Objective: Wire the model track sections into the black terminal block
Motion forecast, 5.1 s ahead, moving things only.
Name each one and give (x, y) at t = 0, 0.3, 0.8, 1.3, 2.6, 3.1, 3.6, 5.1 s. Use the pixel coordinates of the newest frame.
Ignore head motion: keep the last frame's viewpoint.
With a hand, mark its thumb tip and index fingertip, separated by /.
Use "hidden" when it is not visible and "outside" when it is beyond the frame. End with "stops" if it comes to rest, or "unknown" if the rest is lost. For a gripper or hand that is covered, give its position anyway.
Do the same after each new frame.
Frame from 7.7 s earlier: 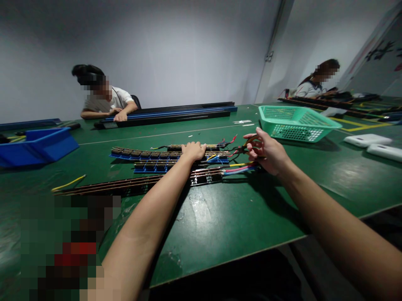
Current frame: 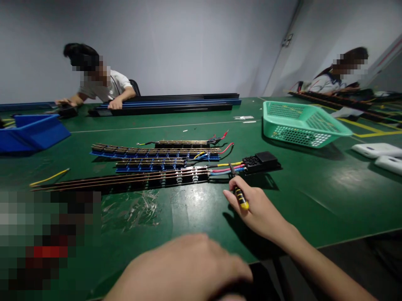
yellow-handled pliers: (238, 191) (240, 191) (243, 190) (239, 193) (223, 152) (238, 148) (238, 148) (244, 158)
black terminal block with colored wires: (261, 162) (261, 162) (260, 171) (270, 166) stops
right hand: (225, 192)/(230, 194) (224, 185)/(232, 194) (243, 169)/(240, 182) (228, 198)/(217, 183) (226, 132)/(218, 139) (241, 126)/(234, 135) (240, 126)/(233, 137) (233, 171)/(236, 138)

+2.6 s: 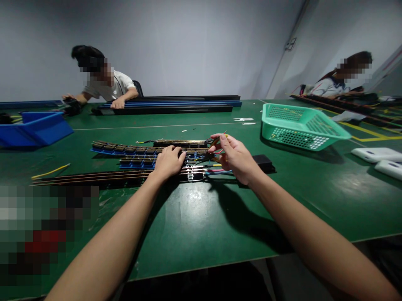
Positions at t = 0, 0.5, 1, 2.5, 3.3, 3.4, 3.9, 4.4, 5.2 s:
yellow-handled pliers: (216, 150) (232, 148) (232, 148) (235, 157) (219, 185) (218, 184) (223, 189) (223, 197) (214, 154)
black terminal block with colored wires: (261, 164) (261, 164) (261, 164) (261, 164) (257, 159) (255, 151) (258, 160) (261, 164) (261, 164)
right hand: (219, 131)/(213, 138) (234, 126)/(229, 135) (234, 126)/(228, 137) (224, 169)/(228, 137) (214, 212)/(200, 196) (217, 209)/(200, 199) (209, 192)/(218, 192) (206, 203)/(210, 196) (215, 136)/(204, 146)

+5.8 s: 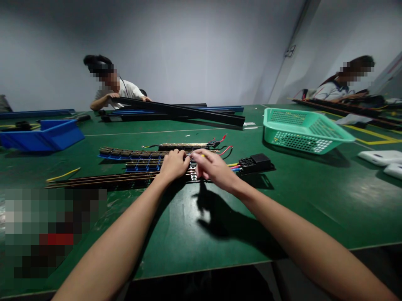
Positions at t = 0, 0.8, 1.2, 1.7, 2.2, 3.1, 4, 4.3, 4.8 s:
yellow-handled pliers: (201, 161) (214, 163) (224, 145) (224, 142) (221, 144) (225, 154) (218, 183) (217, 185) (235, 183)
black terminal block with colored wires: (256, 163) (256, 163) (256, 163) (256, 163) (256, 163) (256, 163) (255, 164) (252, 150) (261, 166)
right hand: (192, 158)/(188, 160) (207, 164)/(212, 170) (225, 127)/(221, 133) (228, 125)/(225, 127) (212, 144)/(213, 144) (217, 159)/(222, 133) (210, 209)/(198, 189) (217, 213)/(198, 201) (227, 164)/(233, 178)

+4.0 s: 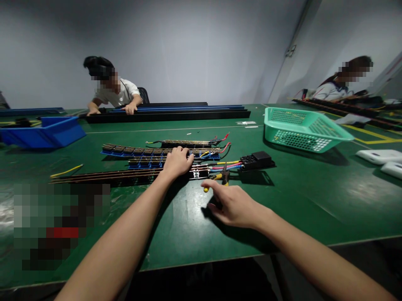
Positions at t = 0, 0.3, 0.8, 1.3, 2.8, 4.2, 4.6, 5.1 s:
yellow-handled pliers: (220, 180) (219, 182) (237, 179) (218, 189) (233, 143) (227, 136) (213, 145) (229, 138)
black terminal block with colored wires: (257, 161) (254, 147) (262, 163) stops
right hand: (212, 205)/(201, 185) (219, 209)/(200, 197) (229, 161)/(235, 175) (205, 199)/(205, 187) (235, 131)/(234, 127) (227, 127)/(231, 120) (207, 147)/(208, 145) (228, 124)/(229, 125)

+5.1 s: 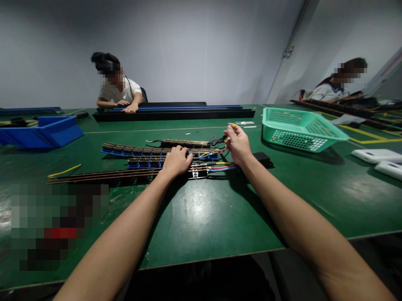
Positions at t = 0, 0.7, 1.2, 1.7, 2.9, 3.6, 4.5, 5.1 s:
yellow-handled pliers: (228, 138) (222, 192) (225, 189) (220, 182) (209, 160) (207, 159) (213, 156) (238, 139)
black terminal block with colored wires: (259, 161) (259, 161) (257, 161) (256, 152) (256, 160) stops
right hand: (227, 124)/(228, 125) (219, 210)/(214, 198) (218, 197)/(217, 184) (218, 196)/(209, 190) (212, 133)/(205, 147) (211, 136)/(203, 144) (213, 140)/(211, 140) (240, 131)/(243, 120)

